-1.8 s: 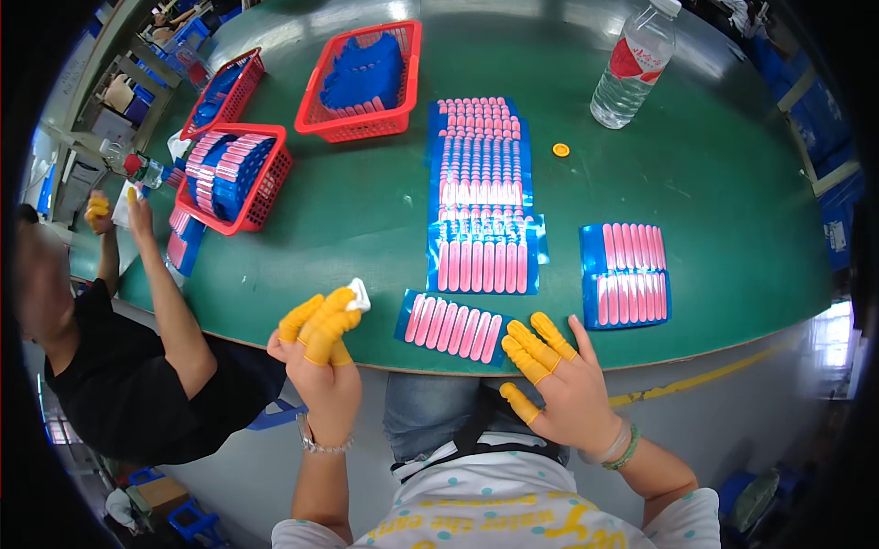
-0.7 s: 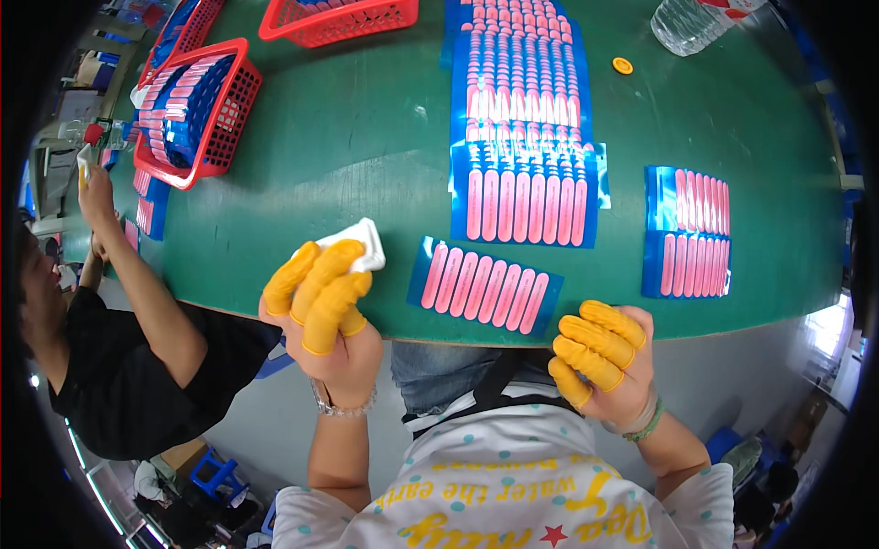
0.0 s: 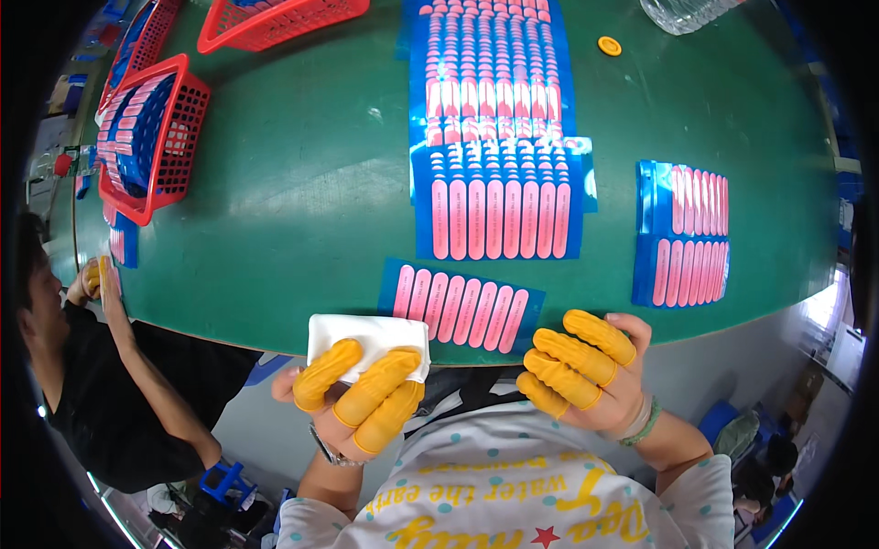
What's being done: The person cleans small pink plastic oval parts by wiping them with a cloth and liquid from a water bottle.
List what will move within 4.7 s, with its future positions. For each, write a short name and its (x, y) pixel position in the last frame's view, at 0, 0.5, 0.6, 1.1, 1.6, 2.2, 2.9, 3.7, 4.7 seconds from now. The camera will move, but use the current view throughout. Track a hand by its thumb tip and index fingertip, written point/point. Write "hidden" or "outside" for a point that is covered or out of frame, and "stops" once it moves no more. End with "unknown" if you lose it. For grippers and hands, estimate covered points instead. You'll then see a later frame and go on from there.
white folded cloth: (368, 344) (426, 356) (432, 339) (438, 328) (317, 320) (415, 320) (376, 303) (441, 336) (444, 336)
blue sheet of pink ovals: (460, 309) (458, 297) (458, 298) (457, 303) (487, 362) (680, 269) stops
blue sheet of pink ovals: (499, 220) (499, 220) (499, 220) (499, 220) (499, 220) (499, 220) (499, 220) (479, 307) (479, 306)
left hand: (404, 379)/(410, 391) (450, 396)/(465, 401) (454, 385)/(470, 382) (455, 388)/(473, 389) (337, 355)/(326, 357) (438, 366)/(424, 367) (400, 345)/(406, 326) (434, 398)/(464, 371) (456, 397)/(482, 370)
right hand: (530, 376)/(534, 363) (524, 359)/(528, 331) (525, 358)/(529, 332) (519, 358)/(525, 335) (543, 379)/(529, 372) (710, 298)/(716, 269) (495, 349)/(533, 239) (491, 390)/(504, 312) (512, 374)/(524, 311)

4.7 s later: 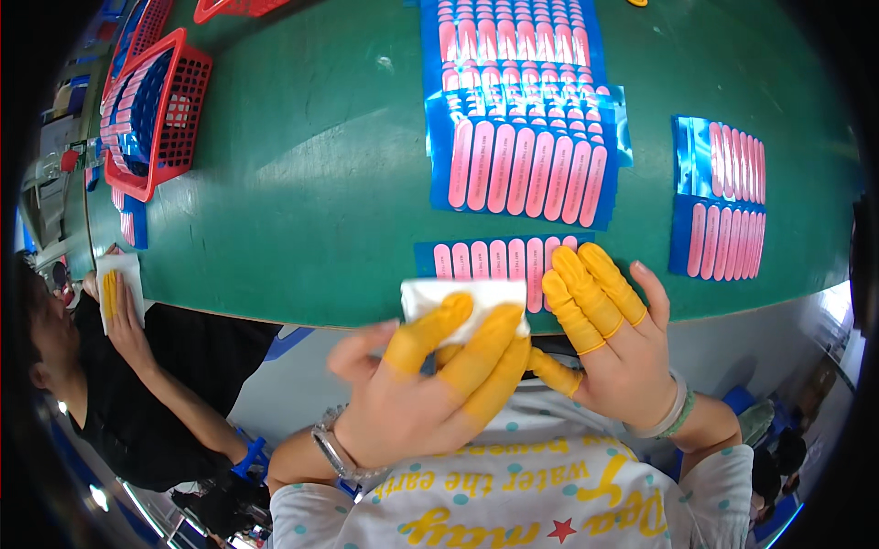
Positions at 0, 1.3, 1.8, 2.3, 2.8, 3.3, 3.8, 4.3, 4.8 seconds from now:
white folded cloth: (464, 307) (504, 243) (511, 252) (509, 322) (514, 311) (363, 312) (332, 246) (328, 251) (330, 227)
blue sheet of pink ovals: (503, 273) (509, 265) (503, 276) (503, 274) (503, 265) (512, 265) (512, 265) (538, 293) (723, 243)
left hand: (477, 375)/(505, 345) (527, 346)/(553, 312) (534, 331)/(565, 299) (514, 380)/(548, 356) (524, 374)/(558, 345) (388, 350)/(405, 351) (353, 278)/(361, 278) (348, 283)/(357, 283) (328, 266)/(345, 254)
right hand: (538, 349)/(552, 280) (566, 341)/(586, 280) (572, 343)/(587, 294) (587, 341)/(597, 298) (594, 343)/(596, 314) (591, 338)/(601, 296) (601, 328)/(606, 290) (598, 363)/(574, 340) (748, 307)/(755, 285)

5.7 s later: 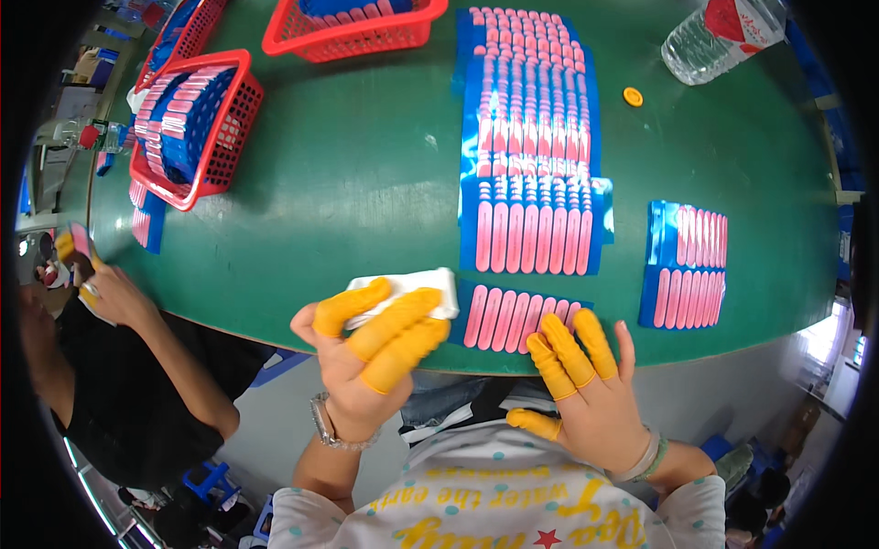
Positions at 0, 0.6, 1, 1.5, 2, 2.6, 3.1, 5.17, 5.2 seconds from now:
white folded cloth: (404, 298) (479, 290) (472, 349) (467, 308) (466, 350) (478, 355) (485, 361) (338, 281) (339, 278)
blue sheet of pink ovals: (522, 321) (514, 329) (511, 327) (512, 321) (509, 322) (505, 322) (501, 322) (509, 325) (509, 325)
left hand: (424, 335)/(438, 324) (483, 371)/(516, 348) (486, 407)/(512, 388) (486, 374)/(513, 352) (478, 406)/(506, 387) (486, 411)/(517, 395) (494, 412)/(519, 402) (335, 319)/(347, 315) (337, 314)/(348, 309)
right hand: (517, 410)/(536, 338) (529, 397)/(533, 345) (540, 388)/(548, 337) (542, 385)/(550, 336) unknown

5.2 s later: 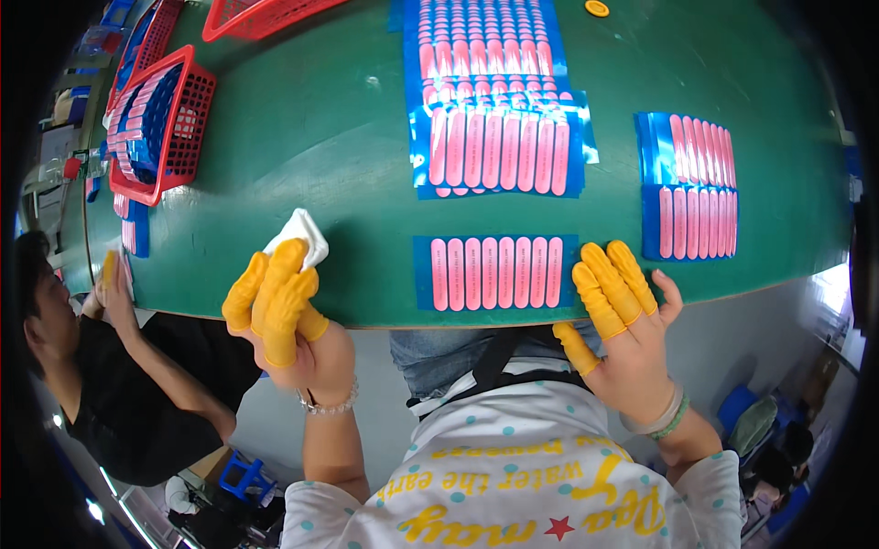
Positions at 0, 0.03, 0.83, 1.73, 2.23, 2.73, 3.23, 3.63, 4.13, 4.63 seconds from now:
white folded cloth: (298, 243) (299, 240) (310, 231) (297, 237) (391, 277) (448, 259) (439, 242) (423, 243) (427, 224) (442, 294)
blue sheet of pink ovals: (496, 272) (496, 272) (512, 290) (693, 223) stops
blue sheet of pink ovals: (499, 151) (499, 151) (499, 151) (499, 151) (492, 249) stops
left hand: (301, 283)/(311, 278) (302, 278)/(311, 271) (318, 264)/(323, 260) (298, 272)/(306, 259) (417, 327)/(435, 313) (458, 320)/(488, 292) (454, 325)/(481, 297) (442, 311)/(464, 291) (452, 288)/(483, 263) (470, 352)/(491, 328)
right hand: (568, 328)/(576, 275) (567, 328)/(577, 275) (579, 342)/(562, 323) (691, 297)/(706, 256) (498, 374)/(516, 262) (509, 356)/(516, 265) (516, 347)/(516, 268) (517, 343)/(516, 268) (520, 338)/(517, 267) (530, 333)/(537, 258)

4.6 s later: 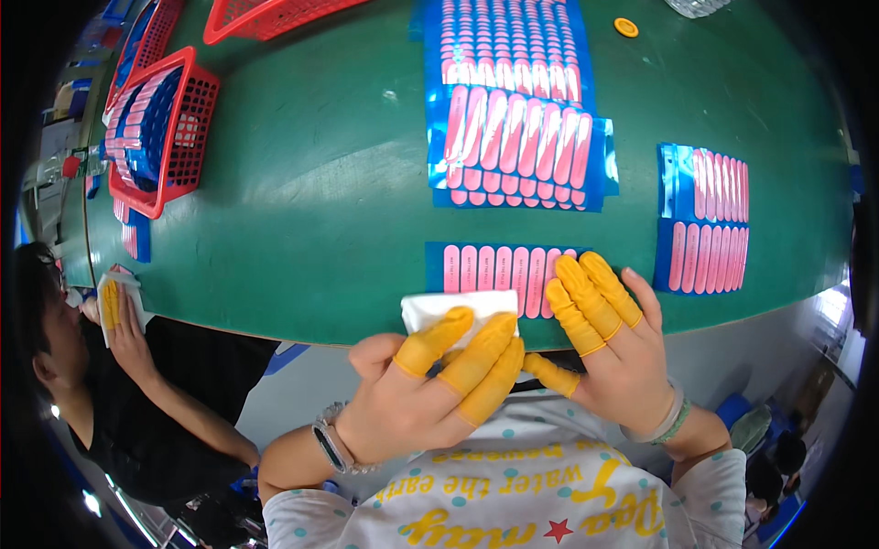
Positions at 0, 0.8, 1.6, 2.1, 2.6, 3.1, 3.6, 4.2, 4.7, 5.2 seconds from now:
white folded cloth: (459, 317) (505, 245) (499, 332) (516, 290) (366, 282) (359, 270) (355, 268) (381, 270) (462, 291) (454, 339)
blue sheet of pink ovals: (508, 280) (509, 277) (503, 279) (503, 279) (507, 278) (587, 315) (706, 262) stops
blue sheet of pink ovals: (518, 136) (518, 136) (518, 136) (518, 136) (518, 136) (518, 136) (518, 136) (517, 196) (509, 286) (507, 288)
left hand: (484, 374)/(506, 353) (522, 337)/(552, 307) (505, 398)/(536, 376) (529, 354)/(558, 330) (374, 317)/(372, 313) (363, 308)/(357, 301) (362, 303)/(362, 296) (387, 305)/(393, 298) (463, 346)/(487, 305) (458, 379)/(487, 345)
right hand: (541, 355)/(554, 285) (556, 350)/(570, 294) (567, 354)/(581, 296) (572, 356)/(588, 303) (576, 356)/(587, 296) (632, 385)/(622, 357) (738, 316)/(749, 289) (520, 351)/(552, 242) (525, 384)/(532, 306) (528, 378)/(531, 311)

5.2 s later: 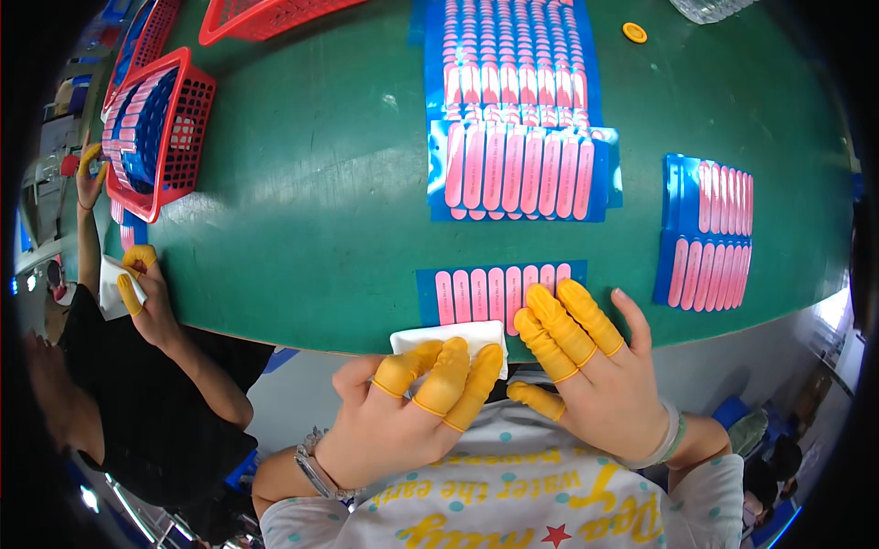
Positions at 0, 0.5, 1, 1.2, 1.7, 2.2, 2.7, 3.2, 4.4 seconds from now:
white folded cloth: (449, 347) (436, 345) (429, 342) (436, 274) (441, 241) (419, 237) (399, 252) (408, 352) (445, 315)
left hand: (453, 387)/(482, 355) (447, 381)/(478, 358) (436, 377)/(465, 350) (440, 335)/(479, 296) (448, 312)/(486, 271) (423, 305)/(464, 265) (406, 317)/(447, 274) (421, 384)/(445, 361) (458, 361)/(494, 329)

